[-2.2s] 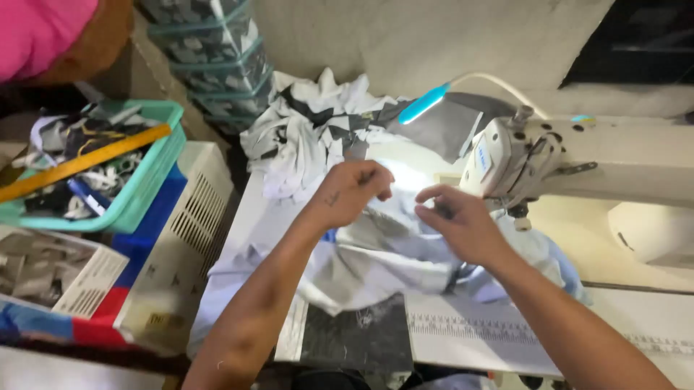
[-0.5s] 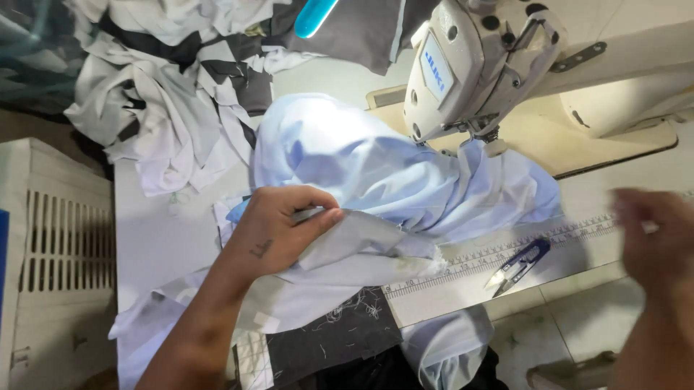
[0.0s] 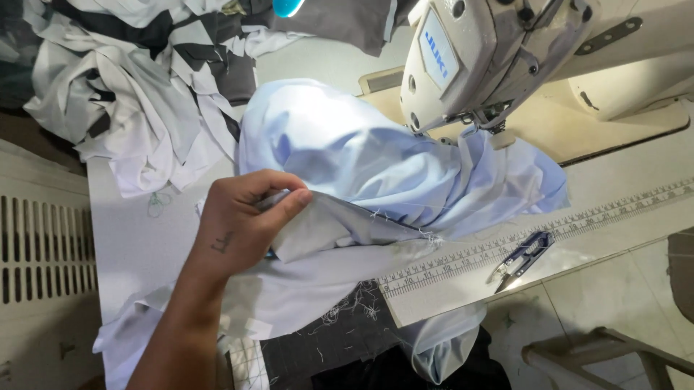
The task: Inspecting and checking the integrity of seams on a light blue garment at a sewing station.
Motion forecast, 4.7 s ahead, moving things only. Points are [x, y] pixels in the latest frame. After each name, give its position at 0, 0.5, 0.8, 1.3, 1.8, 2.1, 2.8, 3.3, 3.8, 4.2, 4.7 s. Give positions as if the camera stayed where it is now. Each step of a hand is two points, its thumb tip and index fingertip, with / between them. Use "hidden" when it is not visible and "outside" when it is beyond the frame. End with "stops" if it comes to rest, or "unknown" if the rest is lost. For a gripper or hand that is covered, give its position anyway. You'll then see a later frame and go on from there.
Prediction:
grey printed fabric strip: [309, 265] [322, 262] [273, 274] [285, 268] [294, 265] [301, 267] [302, 264] [304, 262] [302, 264] [322, 245] [352, 301]
dark blue thread snips: [523, 260] [523, 260] [519, 242] [559, 209] stops
left hand: [308, 197]/[308, 197] [313, 193]/[312, 189] [404, 260]/[395, 232] [413, 277]/[411, 274] [405, 277]/[401, 282] [406, 282]/[404, 284] [406, 278]/[403, 279] [411, 284]/[400, 283] [409, 279]/[385, 285] [413, 290]/[388, 288] [413, 363]/[413, 370]

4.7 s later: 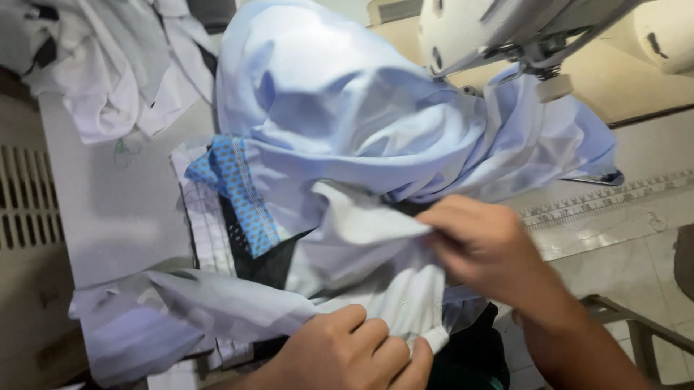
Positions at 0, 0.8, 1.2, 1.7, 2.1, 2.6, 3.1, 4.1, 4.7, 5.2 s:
grey printed fabric strip: [352, 265] outside [369, 340] [361, 298] [375, 323] [381, 313] [386, 315] [384, 316] [383, 320] [380, 323]
left hand: [417, 339]/[416, 345] outside [355, 345]/[333, 329] [311, 279]/[314, 297] [361, 296]/[371, 276] [361, 293]/[367, 276] [369, 306]/[375, 291] [374, 315]/[379, 292] [365, 337]/[367, 310] [354, 354]/[360, 328]
right hand: [429, 235]/[412, 225] [371, 378]/[349, 318] [391, 329]/[384, 329] [481, 206]/[473, 201] [399, 294]/[392, 271] [412, 273]/[402, 258] [408, 293]/[401, 261] [395, 291]/[393, 283] [400, 286]/[395, 277] [395, 274]/[388, 268]

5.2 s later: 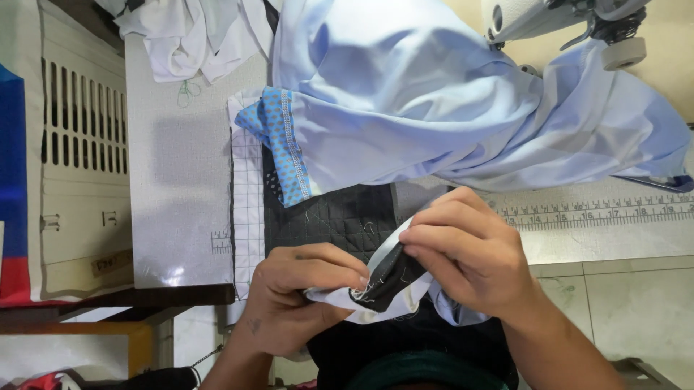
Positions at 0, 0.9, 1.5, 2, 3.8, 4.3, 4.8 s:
grey printed fabric strip: [385, 284] [378, 283] [359, 266] [352, 260] outside [430, 320] [386, 345]
left hand: [355, 307]/[365, 285] [348, 300]/[356, 287] [297, 255]/[300, 246] [275, 242]/[274, 230] outside unknown
right hand: [408, 242]/[403, 235] [405, 242]/[397, 232] [396, 214]/[396, 214] [413, 218]/[413, 217] outside [570, 284]/[572, 269] [672, 365]/[667, 373]

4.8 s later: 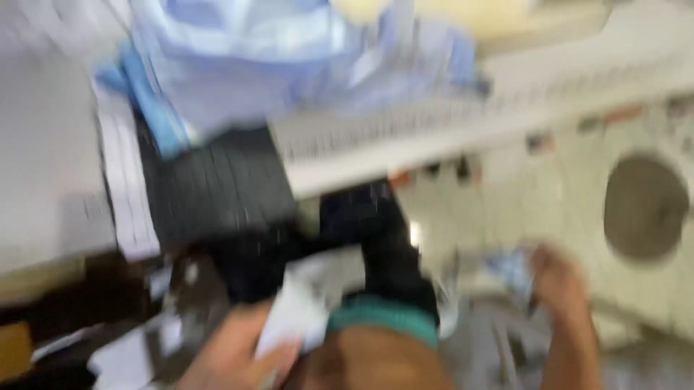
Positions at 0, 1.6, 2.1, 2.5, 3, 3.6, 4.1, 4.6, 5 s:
light blue garment: [282, 60] [282, 60] [282, 60] [288, 50] [284, 84] [281, 90] [309, 71] [309, 70] [309, 63]
grey printed fabric strip: [309, 298] [651, 195] [364, 306] stops
left hand: [295, 342]/[299, 341] [456, 113]/[451, 113] [280, 293]/[282, 259] [198, 132]/[200, 113] [298, 185]/[298, 152] [416, 169]/[425, 171] [425, 173]/[428, 171] stops
right hand: [536, 255]/[536, 264] outside/[659, 284] [459, 257]/[452, 228] [470, 82]/[468, 64] [464, 166]/[465, 157] [447, 203]/[447, 190] [445, 206]/[459, 174] [489, 228]/[492, 229] [519, 224]/[501, 220]

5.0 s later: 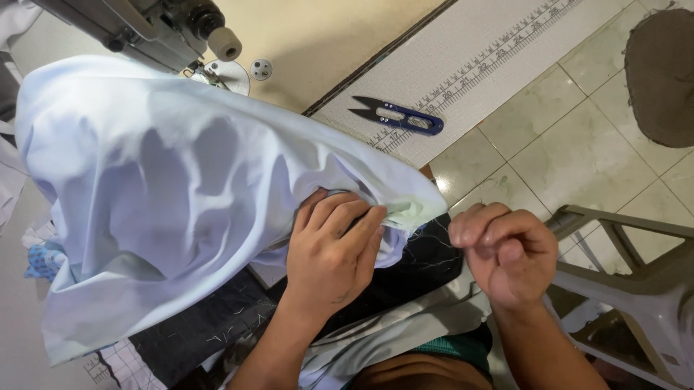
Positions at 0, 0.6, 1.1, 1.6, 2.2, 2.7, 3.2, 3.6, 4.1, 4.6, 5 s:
light blue garment: [195, 190] [193, 196] [178, 189] [158, 183] [152, 179] [136, 182] [119, 184] [112, 186] [103, 192] [113, 195] [127, 195]
left hand: [379, 224]/[383, 212] [372, 220]/[377, 213] [311, 197]/[318, 198] [323, 184]/[323, 163] [335, 229]/[341, 223] [326, 228]/[336, 237] [316, 228]/[328, 247] [315, 230]/[329, 244] [311, 226]/[314, 258] [313, 213]/[295, 261] [314, 208]/[295, 259]
right hand: [505, 244]/[485, 242] [415, 276]/[414, 285] [504, 218]/[525, 231] [370, 195]/[376, 196] [402, 168]/[402, 155] [390, 175]/[387, 174] [362, 201]/[364, 196] [347, 218]/[341, 212] [366, 218]/[374, 208] [351, 250]/[350, 249] [340, 264]/[343, 245]

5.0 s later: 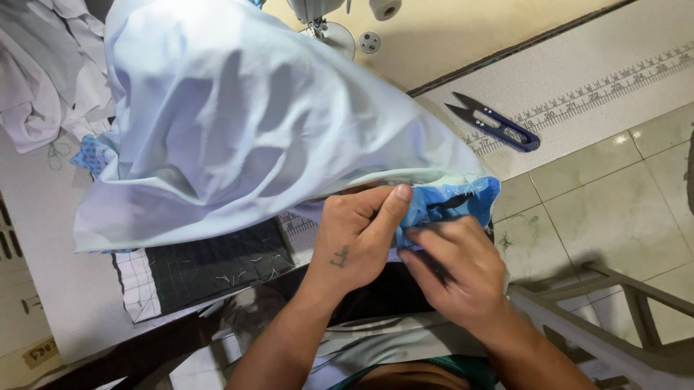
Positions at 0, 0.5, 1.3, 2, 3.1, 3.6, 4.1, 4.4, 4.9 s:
light blue garment: [260, 121] [260, 121] [257, 123] [270, 118] [253, 125] [254, 124] [241, 134] [251, 134] [252, 136]
left hand: [405, 187]/[371, 232] [402, 181]/[368, 226] [398, 162]/[362, 204] [434, 228]/[471, 196] [401, 114]/[400, 122] [415, 136]/[417, 141] [377, 92]/[373, 99] [421, 190]/[433, 185] [421, 231]/[422, 234]
right hand: [404, 250]/[413, 232] [422, 250]/[425, 247] [412, 246]/[415, 246] [441, 249]/[434, 246] [440, 265]/[436, 273] [419, 190]/[425, 162] [455, 252]/[458, 233] [453, 231]/[452, 227] [477, 207]/[487, 181]

